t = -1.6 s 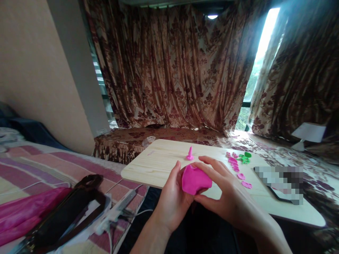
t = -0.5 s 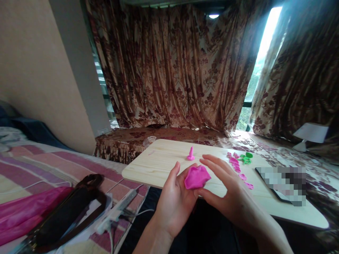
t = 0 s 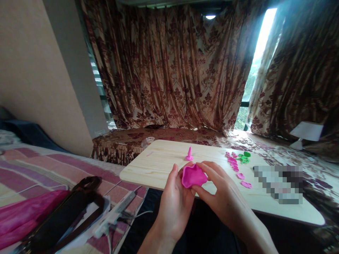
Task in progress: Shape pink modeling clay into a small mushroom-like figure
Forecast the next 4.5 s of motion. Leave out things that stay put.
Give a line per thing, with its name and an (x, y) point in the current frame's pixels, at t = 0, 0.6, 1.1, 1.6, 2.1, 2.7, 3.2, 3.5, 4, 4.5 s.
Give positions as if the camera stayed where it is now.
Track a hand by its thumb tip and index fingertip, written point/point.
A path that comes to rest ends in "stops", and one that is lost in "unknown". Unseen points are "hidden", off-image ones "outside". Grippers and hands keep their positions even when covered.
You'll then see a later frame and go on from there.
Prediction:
large pink clay petal: (193, 176) (196, 180) (195, 179) (190, 175) (190, 177) (197, 187) (197, 187) (197, 190) (198, 189) (199, 185)
left hand: (181, 165)/(194, 158) (188, 169)/(201, 166) (187, 169)/(199, 164) (181, 168)/(190, 161) (181, 168)/(191, 159) (188, 172)/(189, 171) (195, 177)/(197, 172) (193, 175)/(193, 173) (195, 178)/(197, 171) (195, 179)/(197, 174)
right hand: (197, 187)/(194, 164) (198, 192)/(193, 165) (193, 188)/(189, 163) (196, 185)/(197, 158) (201, 169)/(198, 167) (199, 172)/(197, 169) (199, 175)/(196, 175) (200, 178)/(196, 168) (202, 177)/(198, 178) (207, 182)/(203, 177)

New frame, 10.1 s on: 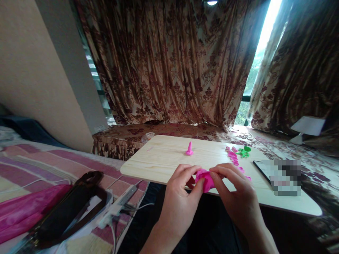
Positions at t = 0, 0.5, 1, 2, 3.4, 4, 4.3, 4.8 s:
large pink clay petal: (205, 179) (205, 183) (211, 166) (206, 174) (197, 154) (196, 148) (196, 150) (198, 151)
left hand: (203, 178)/(205, 168) (202, 177)/(207, 169) (203, 177)/(199, 157) (200, 177)/(205, 164) (197, 152)/(201, 148) (194, 145)/(196, 143) (193, 147)/(195, 146) (196, 149)/(199, 147)
right hand: (214, 175)/(211, 175) (211, 177)/(208, 178) (215, 170)/(215, 163) (212, 175)/(207, 168) (201, 150)/(198, 153) (200, 145)/(198, 147) (199, 150)/(198, 150) (200, 149)/(198, 151)

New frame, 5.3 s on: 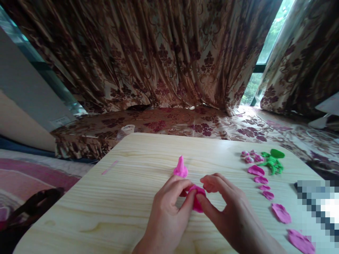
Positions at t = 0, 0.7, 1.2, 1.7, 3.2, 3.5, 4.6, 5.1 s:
large pink clay petal: (198, 198) (199, 196) (199, 197) (198, 199) (197, 192) (197, 194) (194, 186) (203, 183)
left hand: (193, 191)/(198, 190) (191, 190)/(195, 189) (190, 190)/(195, 191) (191, 190)/(197, 191) (190, 190)/(194, 181) (192, 191)/(199, 186) (191, 192)/(194, 178) (193, 188)/(190, 176)
right hand: (202, 196)/(200, 190) (206, 192)/(200, 194) (205, 192)/(199, 194) (203, 195)/(197, 197) (208, 191)/(201, 187) (204, 195)/(197, 192) (204, 196)/(199, 177) (210, 194)/(209, 175)

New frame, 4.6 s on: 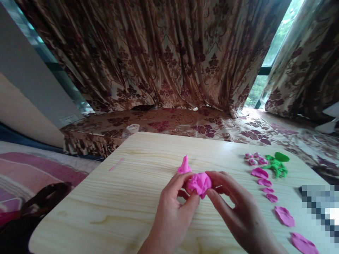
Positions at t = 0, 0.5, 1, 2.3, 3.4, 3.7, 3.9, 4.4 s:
large pink clay petal: (200, 183) (209, 181) (200, 184) (205, 205) (221, 169) (219, 169) (221, 166) (218, 179)
left hand: (197, 190)/(199, 177) (199, 185)/(195, 174) (190, 180)/(193, 175) (199, 188)/(201, 186) (221, 154)/(222, 160) (226, 152)/(222, 160) (216, 150)/(218, 155) (214, 165)/(214, 164)
right hand: (210, 193)/(204, 176) (215, 191)/(215, 174) (212, 196)/(207, 181) (208, 195)/(208, 198) (237, 148)/(221, 145) (229, 148)/(216, 150) (236, 151)/(221, 161) (228, 164)/(224, 177)

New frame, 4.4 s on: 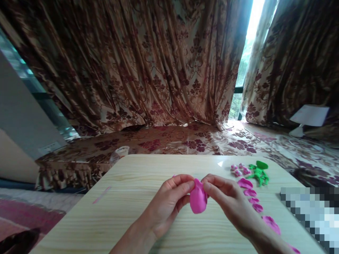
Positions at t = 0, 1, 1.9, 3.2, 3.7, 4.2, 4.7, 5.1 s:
large pink clay petal: (198, 197) (196, 201) (197, 201) (199, 206) (199, 200) (199, 199) (197, 197) (199, 201)
left hand: (195, 183)/(195, 182) (198, 193)/(202, 200) (200, 195)/(201, 204) (202, 208)/(200, 212) (199, 200)/(200, 193) (200, 200)/(202, 195) (198, 194)/(198, 187) (201, 200)/(203, 206)
right hand: (203, 182)/(203, 194) (201, 190)/(200, 196) (202, 194)/(204, 205) (202, 194)/(204, 203) (203, 193)/(205, 199) (206, 184)/(204, 194) (204, 188)/(202, 194) (206, 185)/(201, 194)

